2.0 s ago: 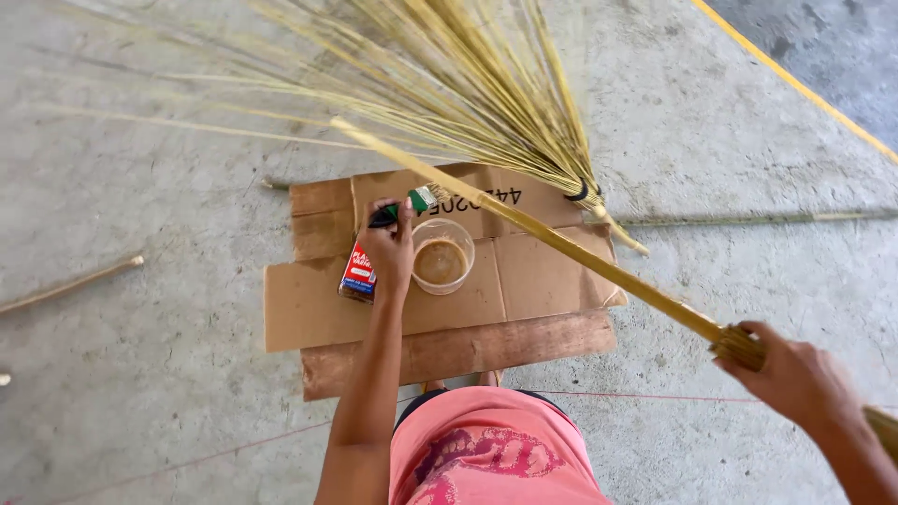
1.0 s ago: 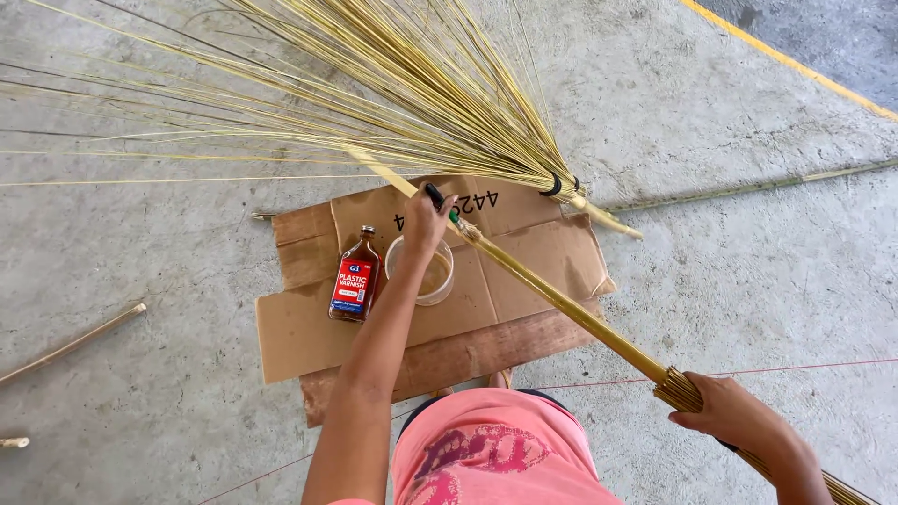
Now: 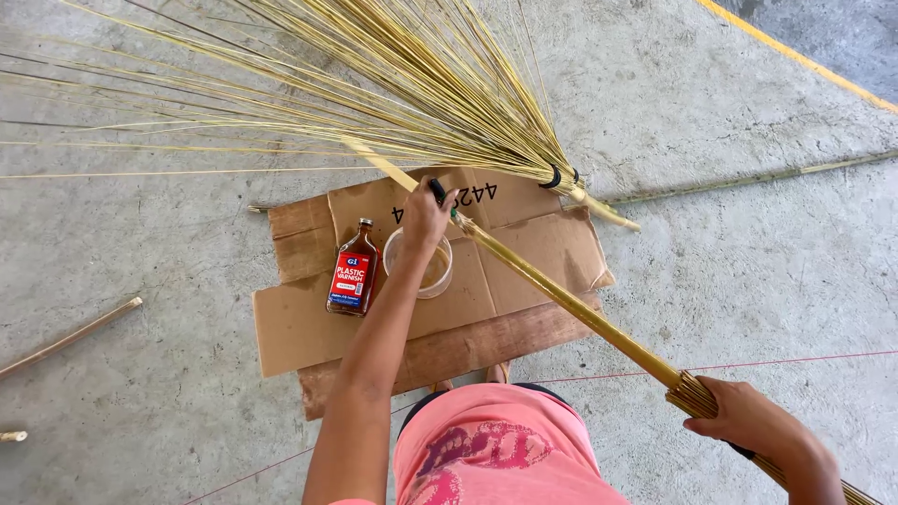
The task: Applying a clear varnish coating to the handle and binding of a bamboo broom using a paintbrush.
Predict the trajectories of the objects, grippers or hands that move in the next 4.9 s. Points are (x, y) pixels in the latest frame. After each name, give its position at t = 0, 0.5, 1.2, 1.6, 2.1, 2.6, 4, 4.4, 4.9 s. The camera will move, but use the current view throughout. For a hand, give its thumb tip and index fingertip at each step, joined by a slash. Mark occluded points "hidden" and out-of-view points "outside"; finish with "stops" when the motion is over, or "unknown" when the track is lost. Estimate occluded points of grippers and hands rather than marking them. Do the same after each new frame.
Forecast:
small green paintbrush with black handle: (450, 209) (465, 205) (444, 197) (466, 205) (457, 202) (468, 210) (431, 191) (434, 210) (418, 210)
stick broom with long bamboo handle: (615, 335) (620, 333) (625, 315) (631, 313) (627, 318) (632, 316) stops
left hand: (458, 193)/(440, 195) (469, 182)/(459, 189) (453, 184)/(438, 184) (469, 190)/(457, 197) (464, 188)/(445, 188) (472, 193)/(460, 198) (445, 180)/(437, 186) (417, 226)/(430, 226) (409, 212)/(401, 204)
right hand: (686, 426)/(697, 402) (693, 422)/(708, 403) (712, 391)/(722, 355) (722, 394)/(731, 357) (720, 405)/(721, 360) (714, 384)/(730, 362) (720, 390)/(734, 374) stops

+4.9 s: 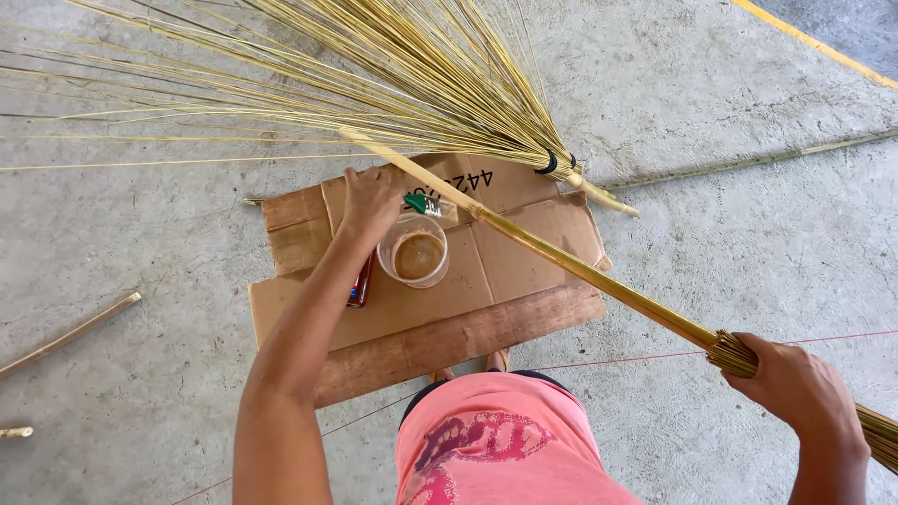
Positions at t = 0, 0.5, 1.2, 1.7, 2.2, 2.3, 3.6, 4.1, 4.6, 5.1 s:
small green paintbrush with black handle: (414, 201) (455, 213) (427, 193) (450, 198) (459, 203) (458, 203) (454, 199) (444, 193) (444, 202) (450, 202)
stick broom with long bamboo handle: (637, 302) (638, 306) (641, 311) (646, 309) (648, 314) (648, 316) (651, 313) (646, 313) stops
left hand: (405, 204)/(396, 196) (452, 219)/(435, 208) (427, 194)/(405, 197) (442, 196)/(421, 201) (459, 203)/(435, 199) (456, 202)/(431, 196) (453, 202)/(426, 193) (443, 193)/(419, 199) (442, 190)/(419, 197) (452, 199)/(427, 201)
right hand: (724, 373)/(739, 355) (724, 378)/(736, 354) (725, 388)/(737, 366) (729, 383)/(746, 351) (724, 384)/(742, 363) (723, 383)/(740, 363) (726, 383)/(747, 364) (717, 379)/(740, 369) (711, 395)/(731, 379) (707, 388)/(730, 381)

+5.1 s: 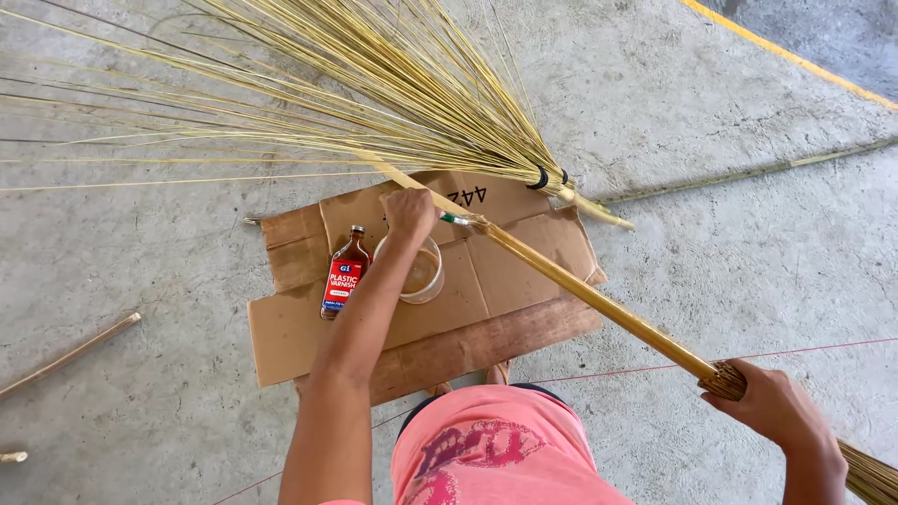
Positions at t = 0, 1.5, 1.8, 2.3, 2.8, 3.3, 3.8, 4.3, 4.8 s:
small green paintbrush with black handle: (445, 216) (419, 207) (444, 217) (425, 201) (422, 206) (440, 217) (416, 203) (442, 215) (425, 210)
left hand: (447, 214)/(423, 216) (416, 202)/(395, 212) (444, 212)/(421, 218) (414, 196)/(401, 204) (423, 203)/(402, 208) (439, 213)/(416, 218) (410, 204)/(392, 211) (440, 217)/(421, 220) (420, 206)/(404, 214)
right hand: (702, 396)/(725, 389) (709, 384)/(723, 372) (711, 380)/(725, 370) (715, 384)/(724, 371) (716, 384)/(727, 369) (711, 389)/(725, 371) (702, 398)/(732, 373) (715, 397)/(730, 383) (715, 402)/(726, 378)

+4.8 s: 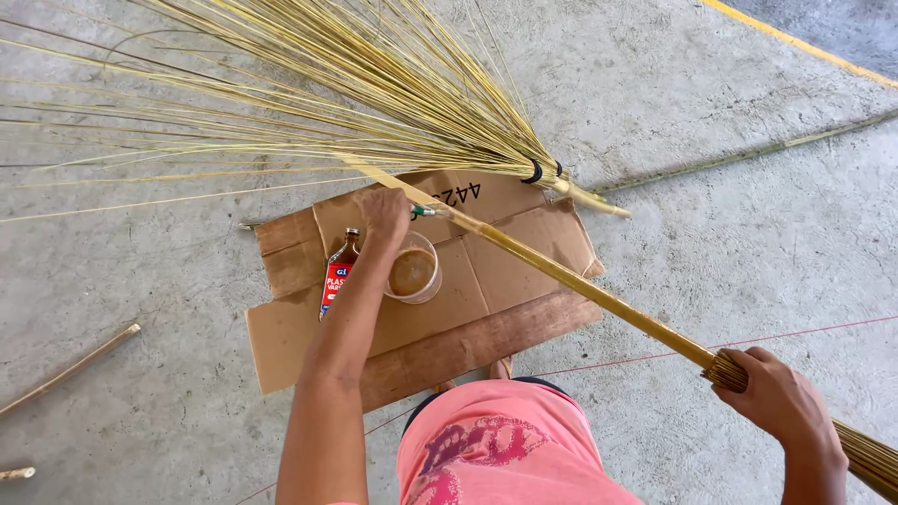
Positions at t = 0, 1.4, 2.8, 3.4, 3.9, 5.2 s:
stick broom with long bamboo handle: (640, 320) (643, 317) (650, 314) (648, 327) (656, 334) (654, 327)
left hand: (412, 207)/(395, 215) (429, 213)/(407, 218) (397, 199)/(392, 212) (428, 207)/(412, 213) (401, 202)/(397, 212) (409, 211)/(398, 208)
right hand: (715, 391)/(725, 366) (707, 382)/(728, 362) (727, 377)/(746, 342) (720, 387)/(744, 376) (728, 397)/(743, 380) (722, 398)/(748, 373)

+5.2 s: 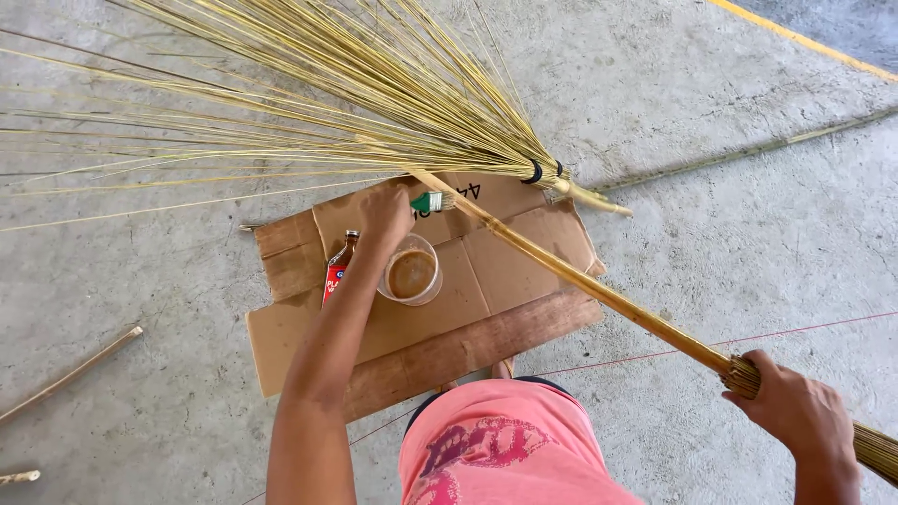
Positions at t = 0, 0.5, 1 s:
left hand: (409, 211)/(398, 209) (421, 208)/(424, 206) (419, 222)/(416, 217)
right hand: (724, 396)/(750, 371) (735, 411)/(742, 389) (743, 403)/(748, 377)

